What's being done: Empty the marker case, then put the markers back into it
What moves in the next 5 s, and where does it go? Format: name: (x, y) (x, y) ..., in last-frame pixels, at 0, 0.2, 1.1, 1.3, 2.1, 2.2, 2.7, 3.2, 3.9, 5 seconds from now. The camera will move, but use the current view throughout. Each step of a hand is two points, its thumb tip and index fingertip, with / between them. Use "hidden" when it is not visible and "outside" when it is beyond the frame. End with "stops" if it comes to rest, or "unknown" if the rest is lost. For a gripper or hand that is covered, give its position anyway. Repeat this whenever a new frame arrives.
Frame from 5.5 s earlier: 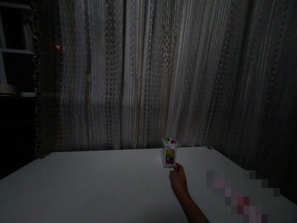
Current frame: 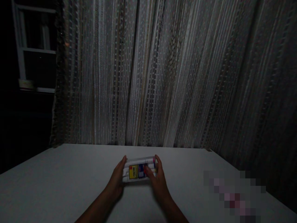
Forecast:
clear plastic marker case: (140, 170) (138, 171) (139, 170) (142, 169) (146, 169) stops
left hand: (127, 156)/(132, 159) (122, 159)/(131, 160) (122, 161)/(133, 162) (124, 161)/(132, 161) (131, 167)/(131, 165) (131, 167)/(131, 166) (128, 165)/(129, 164) (129, 165)/(132, 165) (131, 168)/(131, 166) (125, 164)/(126, 164)
right hand: (148, 164)/(154, 154) (147, 168)/(152, 157) (152, 166)/(156, 155) (154, 163)/(158, 156) (157, 163)/(160, 156) (156, 163)/(159, 156) (156, 163)/(159, 157) (155, 165)/(159, 153) (157, 163)/(160, 155) (157, 163)/(160, 155)

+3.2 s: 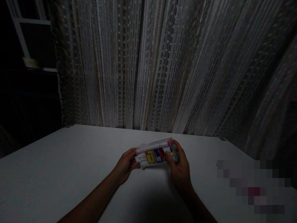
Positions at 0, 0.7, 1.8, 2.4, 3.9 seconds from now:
clear plastic marker case: (156, 154) (157, 153) (157, 153) (162, 152) (170, 152)
left hand: (139, 149)/(142, 149) (140, 152)/(141, 150) (134, 147)/(135, 148) (136, 147)/(136, 147) (135, 160)/(135, 152)
right hand: (168, 152)/(172, 139) (170, 149)/(173, 141) (170, 150)/(174, 142) (176, 146)/(177, 145) (186, 143)/(187, 142)

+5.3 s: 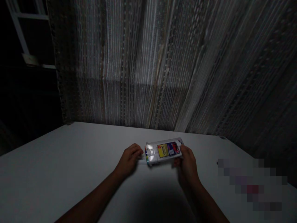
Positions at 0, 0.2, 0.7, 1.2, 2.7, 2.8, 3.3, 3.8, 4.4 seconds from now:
clear plastic marker case: (164, 151) (165, 151) (165, 152) (177, 151) (158, 144) (154, 146) (130, 136) (107, 139) (107, 140)
bunch of white markers with colored caps: (141, 157) (141, 156) (143, 159) (147, 161) (153, 174) (151, 180) (151, 174) (152, 172) (153, 171)
left hand: (142, 149)/(143, 156) (146, 157)/(145, 145) (149, 168)/(147, 145) (140, 170)/(146, 152) (158, 173)/(154, 150) (154, 160)/(149, 148) (137, 143)/(129, 133) (109, 145)/(105, 135) (151, 174)/(151, 156)
right hand: (181, 143)/(180, 147) (182, 143)/(180, 146) (181, 143)/(181, 144) (195, 141)/(195, 142) (170, 153)/(167, 148) (166, 159)/(162, 149) (149, 172)/(151, 156) (145, 181)/(147, 162) (156, 160)/(158, 152)

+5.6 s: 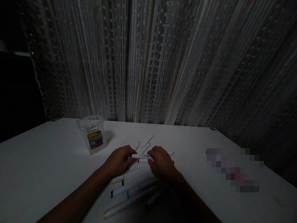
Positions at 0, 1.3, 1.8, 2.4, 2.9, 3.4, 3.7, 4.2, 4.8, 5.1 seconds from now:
bunch of white markers with colored caps: (139, 172) (140, 170) (138, 171) (143, 166) (146, 156) (151, 157) (152, 160) (154, 162) (151, 165) (148, 163)
white marker with yellow caps: (128, 203) (128, 203) (128, 203) (128, 203) (128, 203) (128, 203) (126, 192) (125, 179) (124, 168) (122, 178)
left hand: (136, 158)/(137, 155) (132, 157)/(127, 158) (135, 157)/(135, 155) (130, 159)/(133, 153) (131, 157)/(132, 152) (143, 194)/(148, 177) (146, 197)/(150, 186) (137, 183)/(152, 180) (138, 150)/(138, 144) (134, 153)/(136, 144)
right hand: (150, 160)/(147, 156) (151, 156)/(154, 156) (138, 178)/(140, 163) (142, 178)/(142, 167) (158, 159)/(152, 151) (158, 154)/(160, 150) (155, 156)/(159, 151) (155, 158)/(158, 151) (153, 157)/(156, 148) (144, 171)/(146, 165)

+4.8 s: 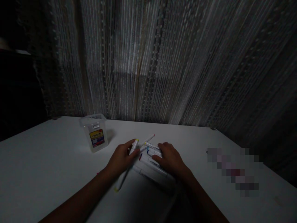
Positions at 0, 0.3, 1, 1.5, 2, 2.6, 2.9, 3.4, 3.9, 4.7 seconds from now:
bunch of white markers with colored caps: (152, 163) (149, 161) (151, 158) (151, 158) (146, 159) (146, 161) (146, 161) (147, 160) (150, 160) (152, 159)
white marker with yellow caps: (127, 165) (125, 175) (123, 185) (123, 185) (123, 185) (123, 185) (123, 185) (123, 185) (123, 185) hidden
white marker with green caps: (171, 206) (168, 200) (162, 185) (158, 175) (150, 152) (149, 158) hidden hidden hidden hidden
left hand: (140, 149)/(140, 142) (136, 151)/(137, 142) (138, 157)/(142, 148) (136, 156)/(137, 151) (137, 156)/(137, 152) (135, 156)/(133, 156) (134, 155)/(130, 157) (136, 155)/(133, 157) (138, 157)/(138, 153) (135, 152)/(135, 157)
right hand: (154, 155)/(158, 147) (145, 169)/(147, 163) (161, 176)/(153, 175) (167, 184)/(165, 183) (149, 157)/(151, 154) (150, 160)/(153, 159) (152, 160)/(156, 159) (146, 164)/(151, 161) (141, 164)/(139, 157) (146, 163)/(143, 164)

